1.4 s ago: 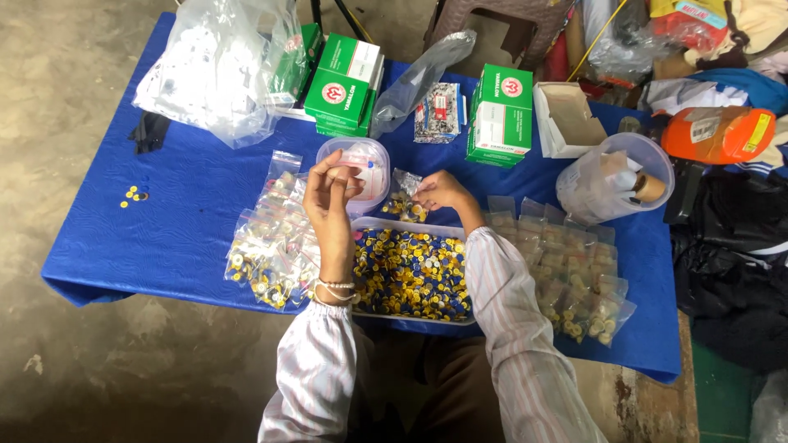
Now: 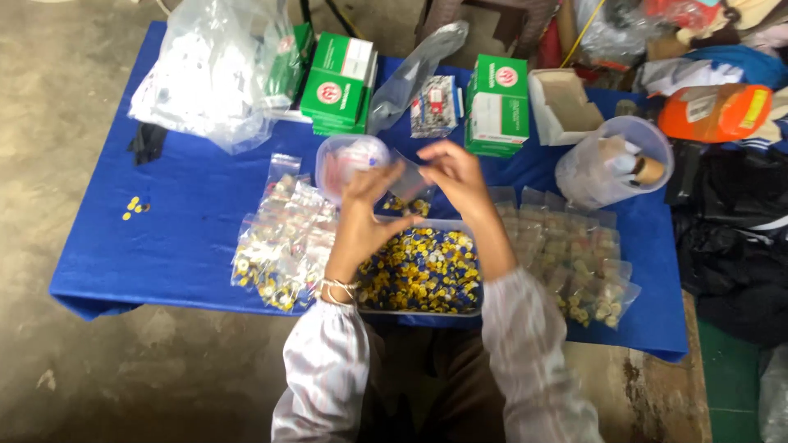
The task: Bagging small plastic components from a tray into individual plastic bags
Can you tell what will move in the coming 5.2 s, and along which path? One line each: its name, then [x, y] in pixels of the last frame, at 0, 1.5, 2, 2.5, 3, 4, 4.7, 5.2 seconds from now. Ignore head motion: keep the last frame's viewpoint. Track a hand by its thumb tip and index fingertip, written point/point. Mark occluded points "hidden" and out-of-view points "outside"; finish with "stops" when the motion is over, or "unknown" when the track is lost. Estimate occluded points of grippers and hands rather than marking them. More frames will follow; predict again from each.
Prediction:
small clear zip bag: [408, 180] [448, 204] [443, 190] [445, 213] [459, 214] [460, 237] [457, 231] [456, 231]
left hand: [423, 218]/[406, 160] [437, 222]/[442, 219] [438, 222]/[444, 216] [450, 236]/[451, 240] [457, 231]/[452, 237] [455, 251]/[481, 212] [461, 235]/[467, 214] [454, 248]/[471, 206]
right hand: [419, 169]/[420, 150] [454, 214]/[462, 213] [436, 220]/[442, 215] [456, 227]/[446, 225] [460, 223]/[458, 221] [461, 239]/[462, 234] [455, 232]/[453, 221] [458, 239]/[469, 226]

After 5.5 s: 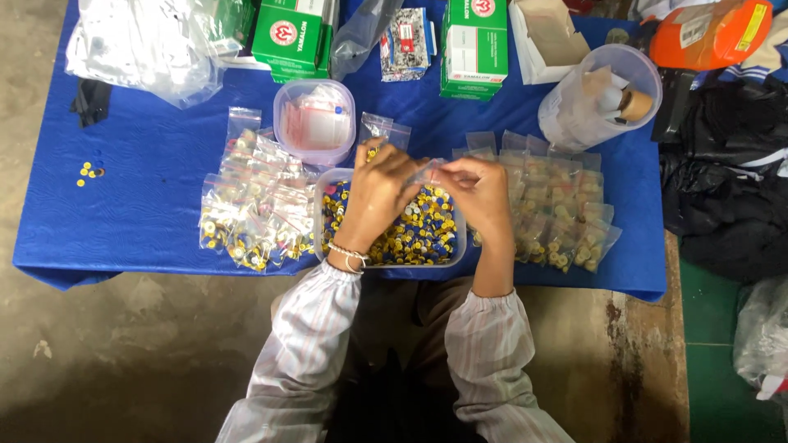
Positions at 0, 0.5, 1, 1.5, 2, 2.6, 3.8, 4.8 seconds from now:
small clear zip bag: [425, 174] [396, 156] [379, 158] [379, 168] [396, 190] [399, 190] [411, 182] [411, 173]
small blue and yellow plastic part: hidden hidden hidden [397, 213] [408, 188] [410, 183] [425, 176] hidden
left hand: [427, 176]/[427, 167] [399, 164]/[393, 156] [386, 171]/[379, 136] [379, 181]/[381, 152] [388, 194]/[395, 186] [398, 190]/[402, 174] [413, 196]/[415, 172] [413, 186]/[413, 166]
right hand: [427, 172]/[434, 168] [440, 168]/[437, 169] [392, 239]/[406, 234] [393, 220]/[393, 212] [413, 193]/[410, 178] [414, 189]/[409, 175] [423, 182]/[417, 166] [415, 179]/[413, 177]

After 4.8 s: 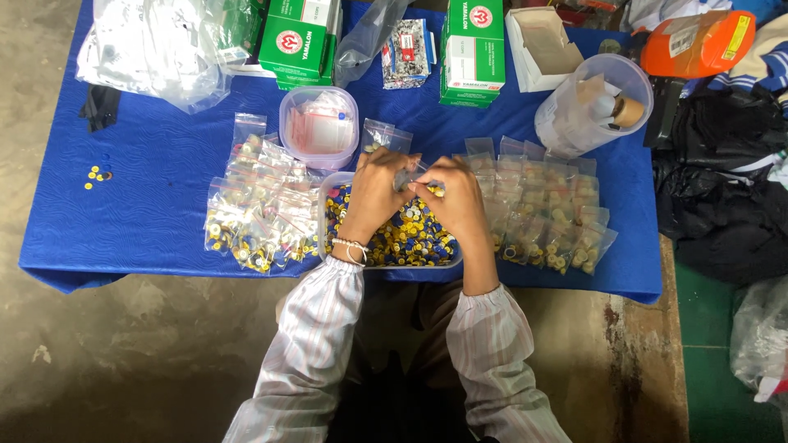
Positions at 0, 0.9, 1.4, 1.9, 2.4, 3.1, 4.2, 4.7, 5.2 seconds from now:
small clear zip bag: [412, 176] [391, 159] [392, 159] [395, 157] [412, 180] [412, 179] [413, 178] [413, 179] [405, 162]
small blue and yellow plastic part: hidden hidden hidden [408, 209] [436, 173] [434, 175] hidden hidden hidden
left hand: [414, 188]/[414, 169] [392, 165]/[388, 153] [391, 167]/[388, 153] [397, 166]/[396, 138] [410, 194]/[408, 174] [413, 194]/[417, 167] [417, 196]/[422, 163] [421, 194]/[418, 169] [405, 168]/[404, 151]
right hand: [417, 182]/[415, 179] [377, 233]/[380, 223] [374, 229]/[380, 227] [408, 218]/[408, 208] [429, 181]/[434, 167] [431, 181]/[430, 168] [425, 182]/[422, 177] [426, 184]/[417, 180] [434, 164]/[432, 168]

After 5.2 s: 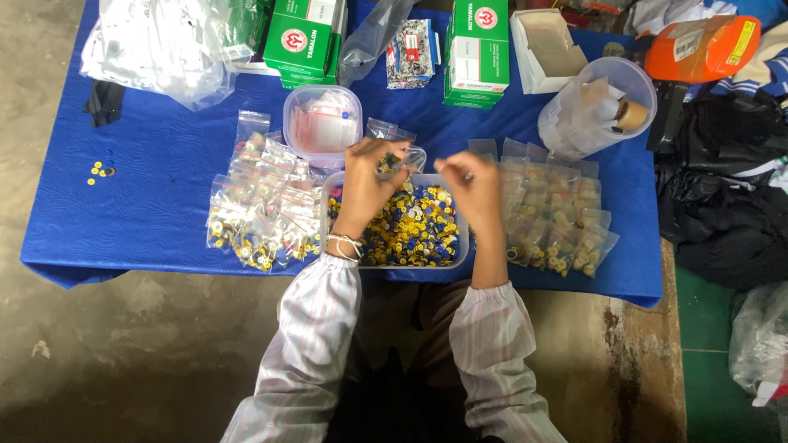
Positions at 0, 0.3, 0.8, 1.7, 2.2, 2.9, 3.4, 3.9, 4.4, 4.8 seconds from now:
small clear zip bag: [410, 161] [410, 160] [405, 154] [421, 174] [420, 175] [420, 170] [429, 167] [422, 170] [401, 153] [398, 149]
left hand: [409, 167]/[410, 150] [411, 169]/[409, 140] [402, 165]/[404, 137] [420, 185]/[422, 163] [419, 182]/[418, 162] [418, 180]/[419, 158] [412, 190]/[415, 164] [425, 181]/[425, 159] [408, 159]/[397, 147] [405, 158]/[394, 139]
right hand: [438, 164]/[437, 167] [416, 210]/[417, 205] [403, 217]/[402, 213] [433, 161]/[435, 152] [433, 167]/[433, 156] [420, 175]/[420, 169] [440, 166]/[446, 166] [425, 173]/[425, 174] [439, 182]/[435, 181] [438, 252]/[436, 259]

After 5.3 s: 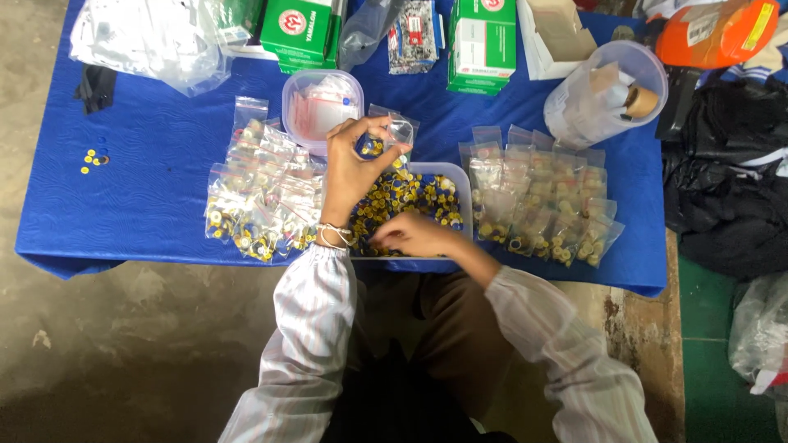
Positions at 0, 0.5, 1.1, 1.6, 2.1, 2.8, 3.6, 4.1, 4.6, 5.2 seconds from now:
small clear zip bag: [398, 137] [400, 135] [401, 136] [399, 137] [398, 137] [401, 156] [404, 153] [408, 154] [400, 146] [398, 146]
small blue and yellow plastic part: hidden hidden hidden hidden hidden [435, 149] [414, 144] [415, 145] hidden hidden
left hand: [404, 146]/[394, 126] [407, 144]/[395, 121] [409, 146]/[394, 122] [406, 148]/[392, 124] [403, 149]/[392, 121] [400, 169]/[398, 142] [405, 168]/[401, 143] [406, 169]/[401, 141] [404, 159]/[397, 137] [405, 157]/[397, 130]
right hand: [379, 245]/[373, 243] [386, 219]/[372, 214] [389, 215]/[394, 194] [378, 199]/[375, 199] [389, 212]/[394, 220] [443, 152]/[440, 143] [417, 149]/[417, 136] [423, 145]/[424, 131] [438, 162]/[433, 159] [398, 197]/[412, 187]

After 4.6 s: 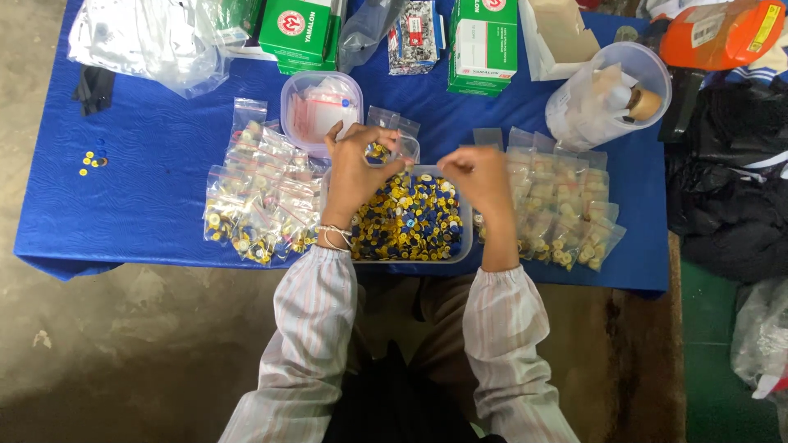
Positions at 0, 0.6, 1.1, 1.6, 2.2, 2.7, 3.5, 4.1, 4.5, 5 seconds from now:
small clear zip bag: [403, 150] [401, 150] [405, 158] [417, 166] [419, 166] [417, 164] [426, 155] [420, 157] [408, 157] [391, 164]
small blue and yellow plastic part: hidden hidden [451, 154] [435, 154] [435, 154] [423, 152] hidden hidden hidden hidden
left hand: [407, 163]/[400, 140] [408, 160]/[400, 134] [408, 171]/[405, 146] [420, 181]/[417, 157] [423, 179]/[417, 156] [422, 177]/[415, 156] [425, 180]/[425, 166] [431, 182]/[424, 128] [412, 165]/[409, 141] [398, 172]/[395, 149]
right hand: [441, 165]/[436, 162] [401, 199]/[414, 189] [442, 162]/[441, 154] [435, 160]/[433, 148] [438, 157]/[434, 147] [433, 162]/[425, 151] [454, 153]/[450, 148] [434, 158]/[430, 152] [431, 146]/[425, 144] [405, 212]/[408, 207]

